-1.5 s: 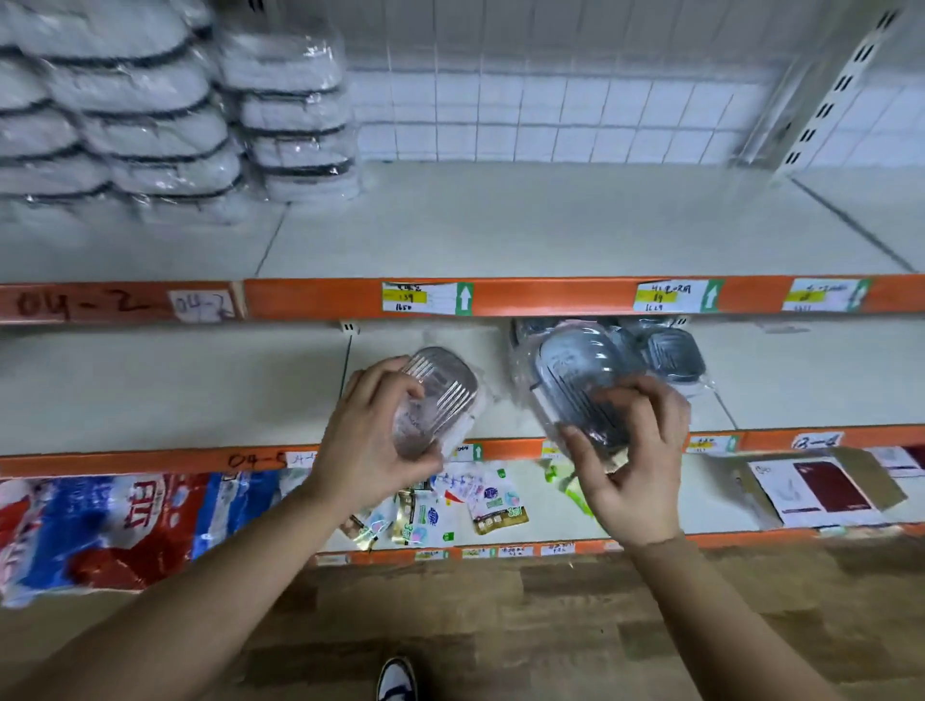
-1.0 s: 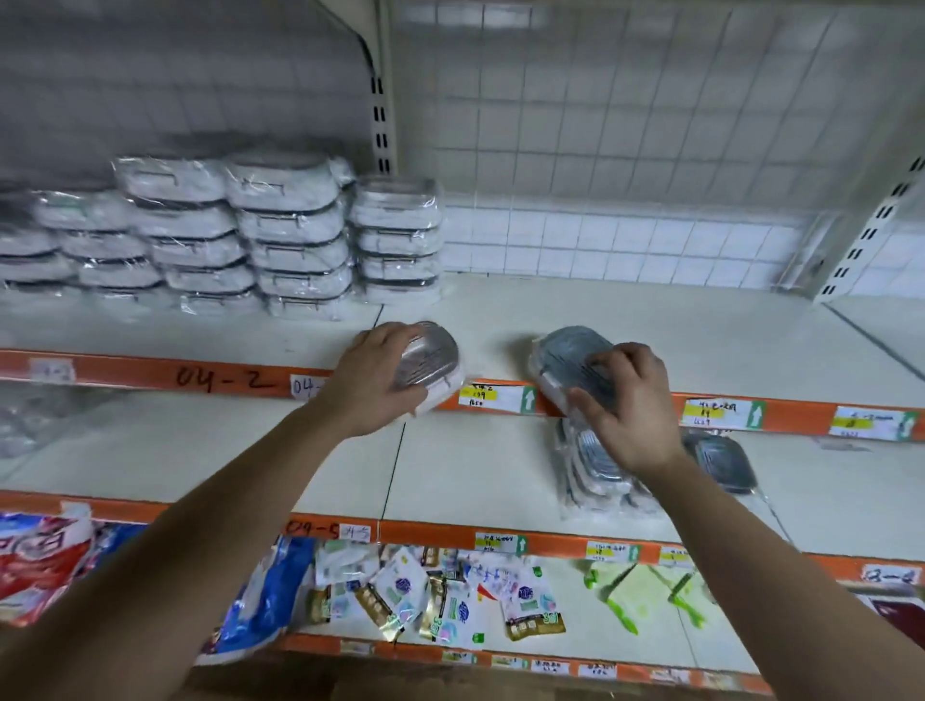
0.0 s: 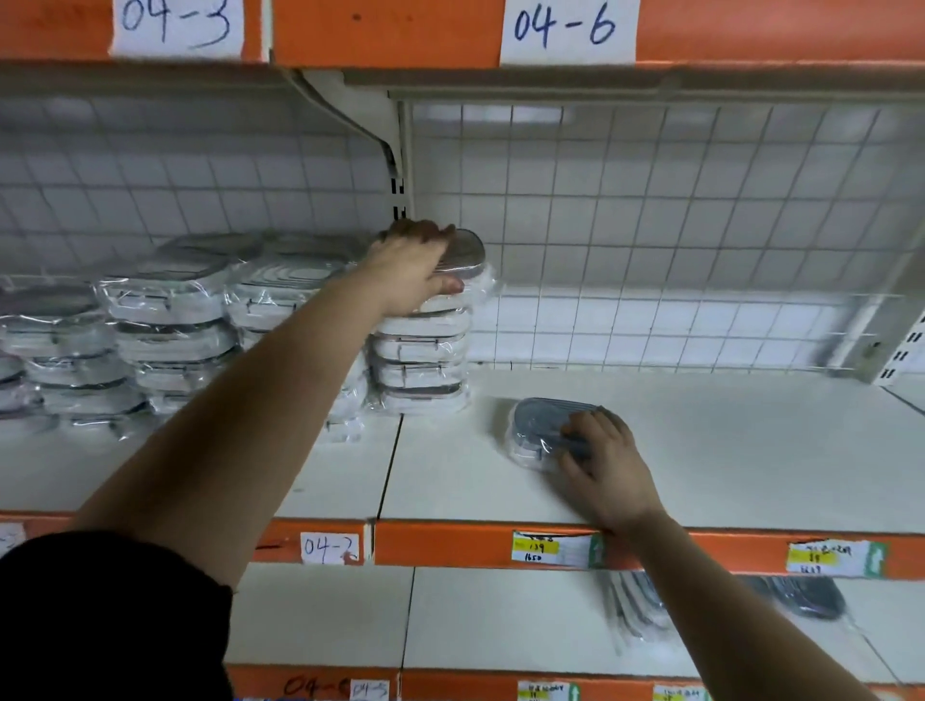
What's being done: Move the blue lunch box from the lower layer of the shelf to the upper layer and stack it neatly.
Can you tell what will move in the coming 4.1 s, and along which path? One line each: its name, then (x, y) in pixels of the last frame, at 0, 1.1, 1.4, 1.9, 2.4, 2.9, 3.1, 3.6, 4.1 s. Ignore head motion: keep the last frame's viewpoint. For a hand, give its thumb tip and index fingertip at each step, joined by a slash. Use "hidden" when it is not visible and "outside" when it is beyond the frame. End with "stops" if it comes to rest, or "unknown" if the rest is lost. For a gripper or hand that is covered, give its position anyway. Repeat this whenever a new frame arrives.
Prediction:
wrapped lunch box with grey-brown lid: (451, 267) (437, 272) (426, 274) stops
wrapped blue-lidded lunch box: (549, 432) (550, 432) (550, 431) (525, 390) (503, 367) stops
left hand: (460, 281)/(448, 231) (451, 292)/(430, 249) (456, 304)/(443, 263) (475, 447)/(464, 454) (471, 451)/(469, 452) (474, 456)/(471, 453) (532, 485)/(525, 474) (807, 686)/(777, 667) (694, 617)/(674, 571)
right hand: (563, 450)/(567, 441) (564, 451)/(568, 440) (565, 449)/(564, 434) (548, 404)/(535, 387) (514, 385)/(514, 369) (598, 409)/(598, 393) (682, 454)/(678, 435) (915, 656)/(900, 649) (768, 622)/(758, 593)

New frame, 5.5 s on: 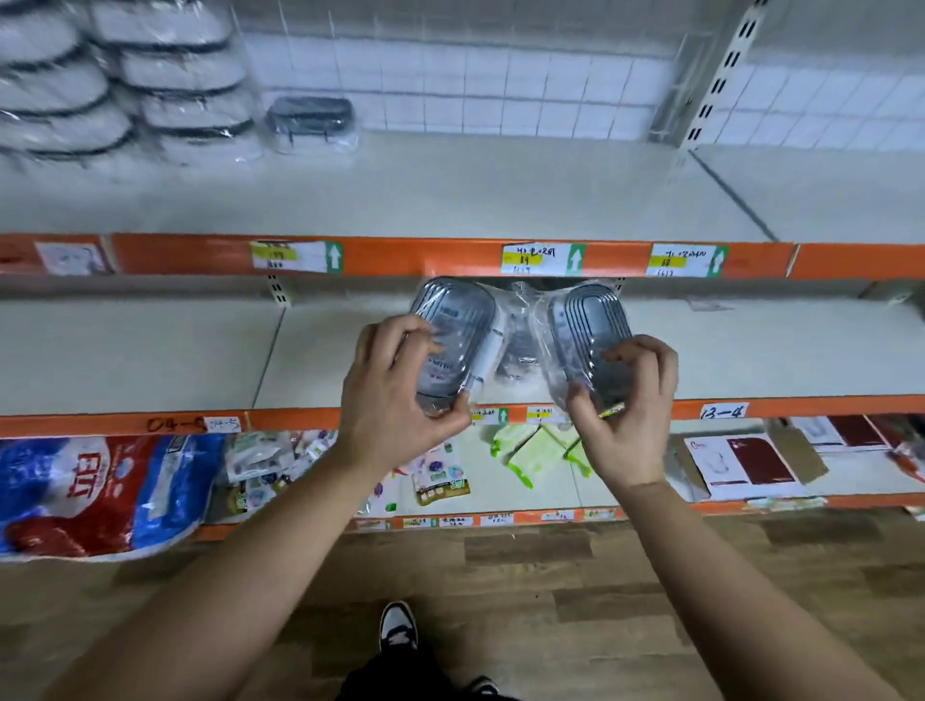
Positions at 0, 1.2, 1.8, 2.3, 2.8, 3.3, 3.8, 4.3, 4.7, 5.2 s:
wrapped blue-lidded lunch box: (455, 343) (310, 159) (308, 149) (295, 153) stops
wrapped blue-lidded lunch box: (584, 344) (431, 180) (414, 162) (314, 90) (285, 86) (301, 87) stops
left hand: (458, 389)/(429, 352) (311, 168)/(294, 147) (305, 157)/(295, 131) (258, 157)/(255, 175) (255, 159)/(252, 180) (271, 177)/(256, 187) (435, 294)/(425, 301) (479, 384)/(470, 391) (489, 362)/(473, 346) (474, 360)/(453, 350)
right hand: (577, 382)/(602, 360) (434, 205)/(449, 191) (413, 177)/(438, 165) (320, 108)/(342, 87) (302, 94)/(310, 89) (375, 118)/(379, 108) (546, 242)/(546, 249) (529, 375)/(529, 354) (506, 358)/(521, 341) (506, 357)/(520, 341)

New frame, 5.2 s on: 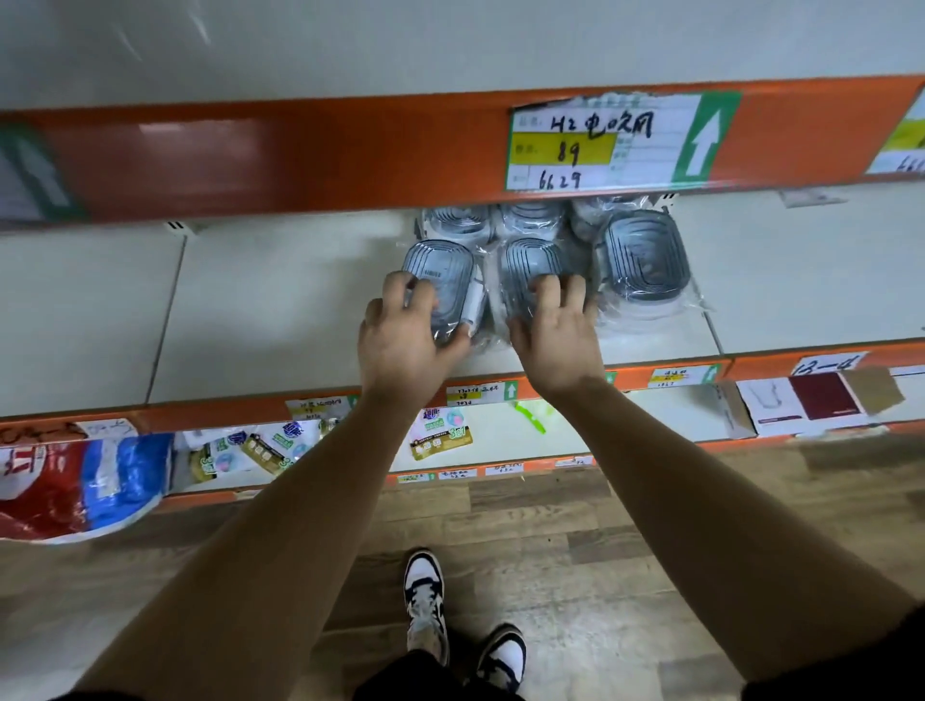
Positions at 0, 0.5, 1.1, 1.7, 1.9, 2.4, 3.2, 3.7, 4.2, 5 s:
wrapped blue-lidded lunch box: (441, 286) (404, 403) outside outside outside outside outside stops
wrapped blue-lidded lunch box: (535, 279) (609, 388) outside outside outside outside outside outside outside outside
left hand: (463, 328)/(429, 311) (396, 496)/(347, 434) outside outside outside outside outside outside outside (423, 201)/(392, 217)
right hand: (514, 317)/(537, 286) (590, 464)/(632, 397) (492, 120)/outside outside outside outside outside outside outside outside

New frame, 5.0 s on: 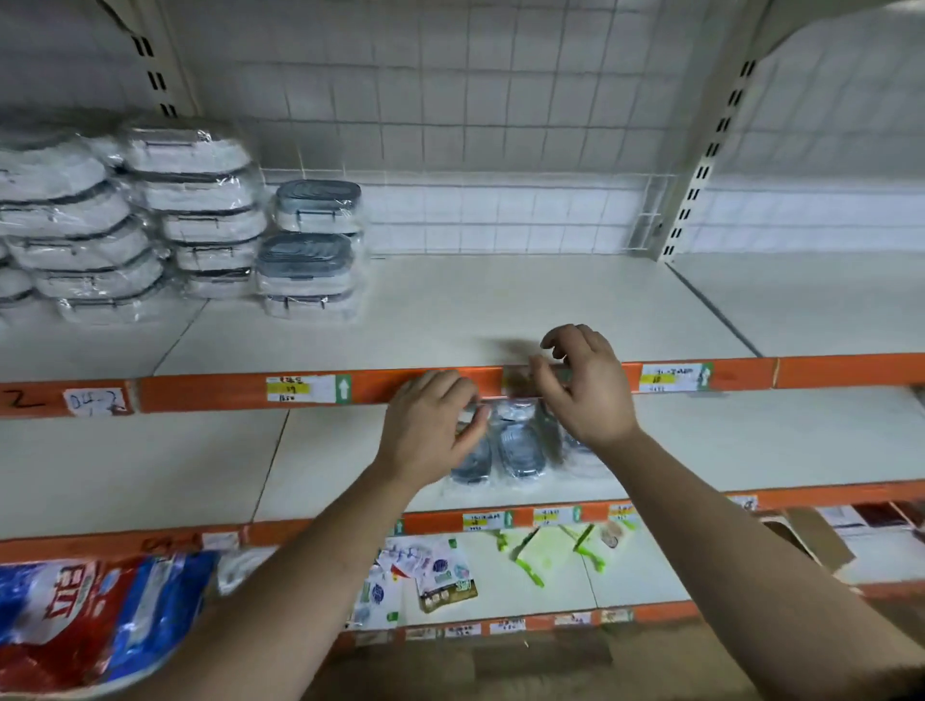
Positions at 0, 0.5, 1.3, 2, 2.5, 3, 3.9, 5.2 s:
wrapped blue-lidded lunch box: (473, 457) (473, 457) (466, 462) (493, 498) (433, 385) (400, 341) (335, 181) (322, 178)
wrapped blue-lidded lunch box: (520, 449) (520, 449) (522, 462) (578, 490) (581, 381) (490, 320) (430, 298) (301, 239)
left hand: (479, 402)/(467, 406) (501, 511)/(489, 502) (484, 485)/(470, 461) (497, 550)/(491, 499) (437, 431)/(411, 367) (416, 367)/(389, 325) (345, 193)/(335, 152) (322, 332)/(315, 344)
right hand: (540, 356)/(545, 351) (553, 491)/(556, 479) (508, 483)/(523, 469) (574, 527)/(590, 503) (590, 415)/(595, 383) (519, 340)/(501, 316) (424, 313)/(447, 289) (298, 253)/(325, 230)

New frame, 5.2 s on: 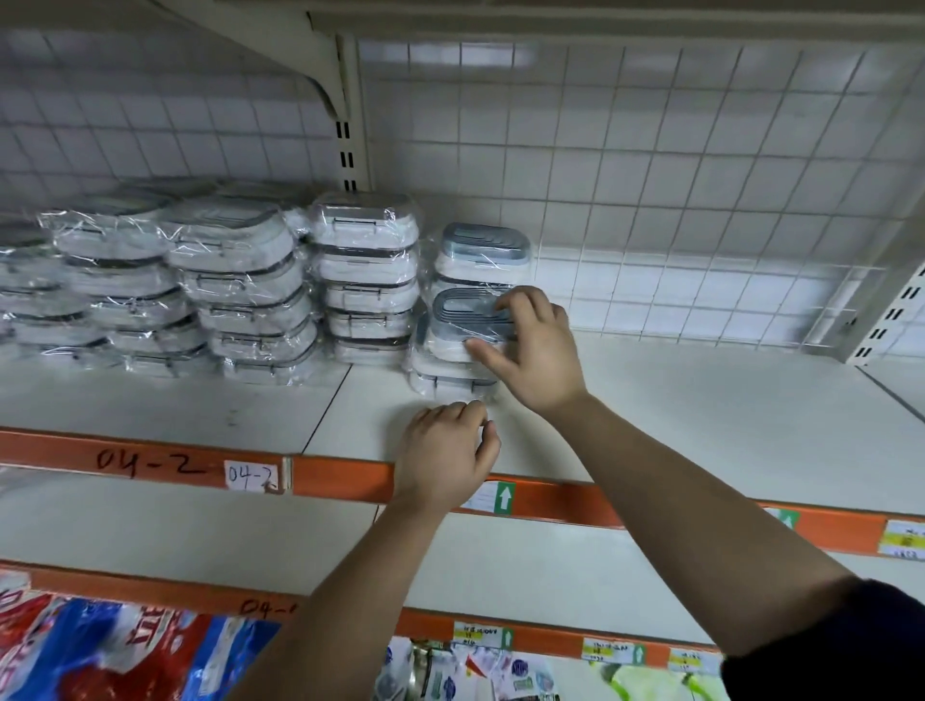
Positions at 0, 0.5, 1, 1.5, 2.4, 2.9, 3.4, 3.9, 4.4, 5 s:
wrapped blue-lidded lunch box: (470, 322) (453, 311) (467, 318) stops
wrapped blue-lidded lunch box: (596, 506) (596, 506) (596, 506) (596, 506) (602, 483) (596, 482) (649, 586) (751, 626) (591, 462) (590, 399)
wrapped blue-lidded lunch box: (744, 558) (744, 558) (744, 558) (744, 558) (743, 553) (742, 551) (806, 639) outside (719, 466) (660, 411)
left hand: (483, 426)/(472, 438) (478, 427)/(471, 438) (548, 462)/(534, 438) (742, 682)/(724, 639) (608, 516)/(594, 482) (609, 500)/(586, 475) (665, 626)/(632, 601) outside/(723, 650) (579, 480)/(564, 456) (605, 420)/(557, 393)
right hand: (472, 340)/(496, 315) (447, 333)/(472, 297) (692, 412)/(686, 397) (885, 675)/(858, 654) (718, 574)/(732, 565) (724, 571)/(734, 564) (781, 668)/(800, 656) outside (767, 483)/(723, 454) (657, 426)/(650, 406)

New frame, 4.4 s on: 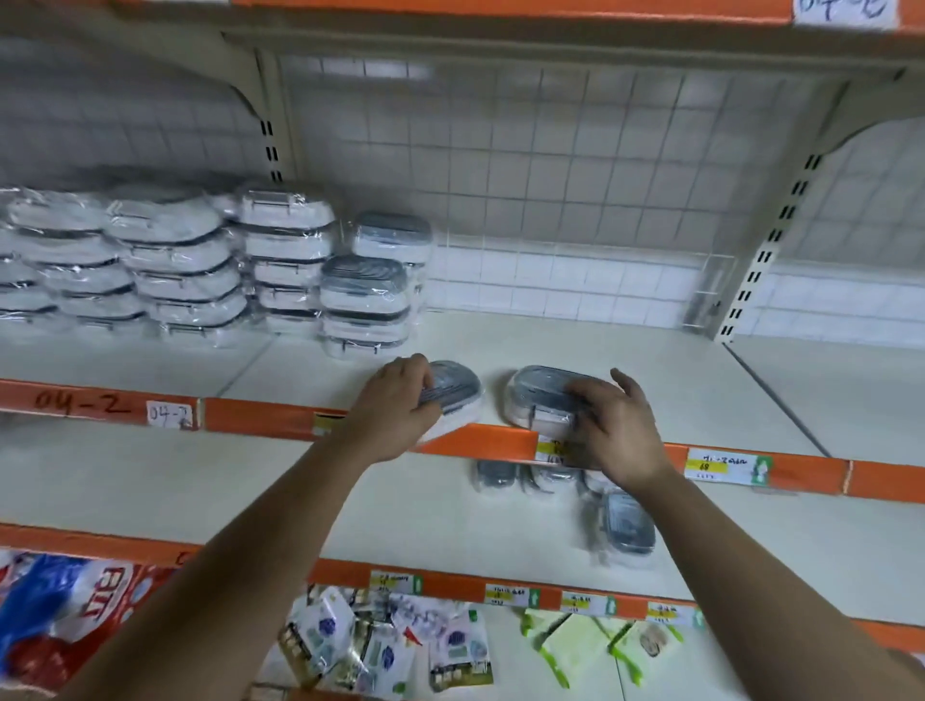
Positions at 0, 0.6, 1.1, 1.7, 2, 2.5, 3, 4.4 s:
wrapped blue-lidded lunch box: (445, 396) (443, 343) (402, 211) (406, 211) (393, 208) stops
wrapped blue-lidded lunch box: (549, 400) (515, 361) (468, 349) (465, 348) (460, 351) (429, 285) (331, 245) (391, 268)
left hand: (433, 409)/(426, 393) (447, 356)/(423, 341) (413, 215)/(391, 192) (400, 210)/(403, 188) (388, 250)/(390, 235) (359, 362)/(354, 376) (359, 365)/(352, 378) (584, 559)/(573, 548)
right hand: (586, 414)/(565, 396) (513, 374)/(520, 363) (472, 362)/(482, 358) (465, 363)/(480, 344) (459, 363)/(482, 352) (431, 299)/(463, 289) (330, 247)/(367, 235) (702, 532)/(690, 529)

